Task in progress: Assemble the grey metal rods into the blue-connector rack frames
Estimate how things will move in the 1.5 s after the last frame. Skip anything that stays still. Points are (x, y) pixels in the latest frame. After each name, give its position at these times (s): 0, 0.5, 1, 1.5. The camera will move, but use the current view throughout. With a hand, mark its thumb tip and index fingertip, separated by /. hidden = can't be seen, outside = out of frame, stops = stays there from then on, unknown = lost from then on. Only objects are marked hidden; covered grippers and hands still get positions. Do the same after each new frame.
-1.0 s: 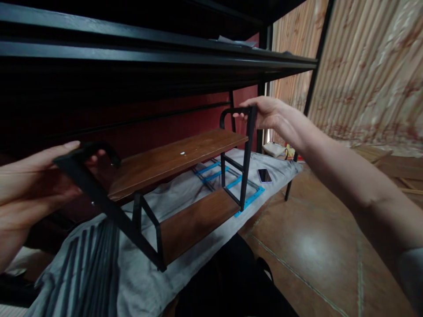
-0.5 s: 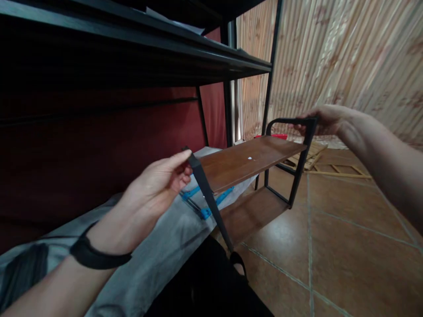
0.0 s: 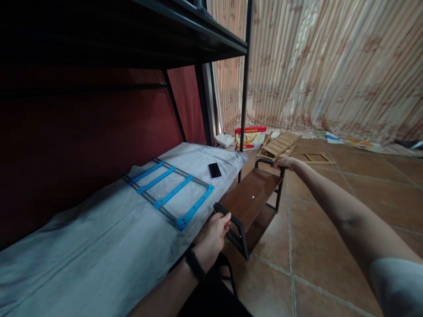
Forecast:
two-tier wooden shelf with black frame: (253, 204) (241, 203) stops
right hand: (273, 167)/(272, 168) (258, 175)/(257, 176) (251, 178)/(252, 178) (252, 179)/(252, 174)

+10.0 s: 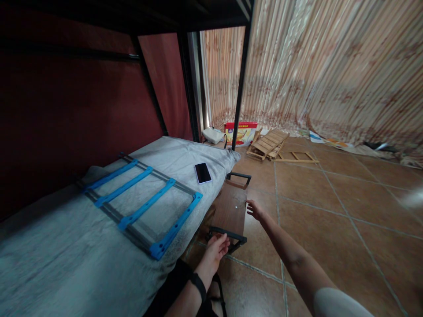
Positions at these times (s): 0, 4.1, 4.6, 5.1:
grey rack frame with blue connectors: (143, 200) (143, 200) (144, 201) (137, 208)

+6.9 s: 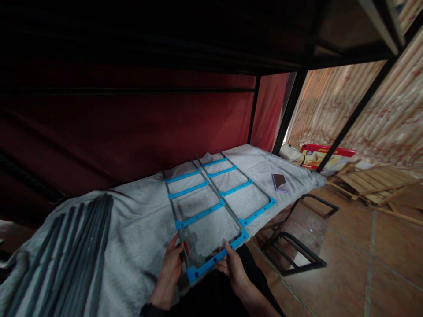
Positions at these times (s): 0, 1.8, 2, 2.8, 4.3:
right hand: (226, 242)/(221, 252) (247, 225)/(243, 221) (250, 224)/(243, 220) (254, 223)/(246, 222) (232, 229)/(227, 222)

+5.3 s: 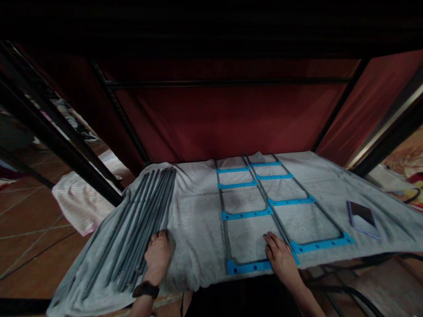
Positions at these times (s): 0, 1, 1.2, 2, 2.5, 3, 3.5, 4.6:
grey metal rod: hidden (200, 169) (202, 155) (210, 138) (210, 134) (214, 131) (232, 125) (265, 125)
left hand: (162, 240)/(164, 237) (216, 187)/(214, 198) (222, 182)/(220, 192) (228, 183)/(227, 193) (231, 185)/(229, 195) (238, 182)/(235, 192) (267, 181)/(264, 188) (279, 188)/(276, 194)

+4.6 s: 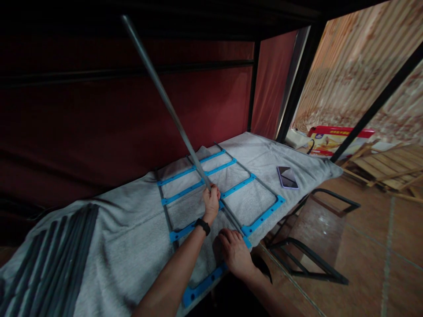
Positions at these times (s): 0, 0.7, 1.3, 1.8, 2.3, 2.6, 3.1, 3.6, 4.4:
grey metal rod: (178, 123) (206, 116) (200, 120) (197, 119) (186, 119) (182, 117) (168, 114) (189, 119) (201, 101)
left hand: (216, 186)/(215, 194) (222, 185)/(222, 196) (221, 182)/(221, 195) (220, 180)/(221, 194) (219, 182)/(219, 196) (216, 181)/(218, 194) (213, 181)/(215, 195) (220, 182)/(220, 195) (222, 163)/(222, 178)
right hand: (223, 247)/(217, 238) (224, 246)/(217, 237) (223, 246)/(217, 238) (226, 219)/(223, 207) (216, 216)/(219, 202) stops

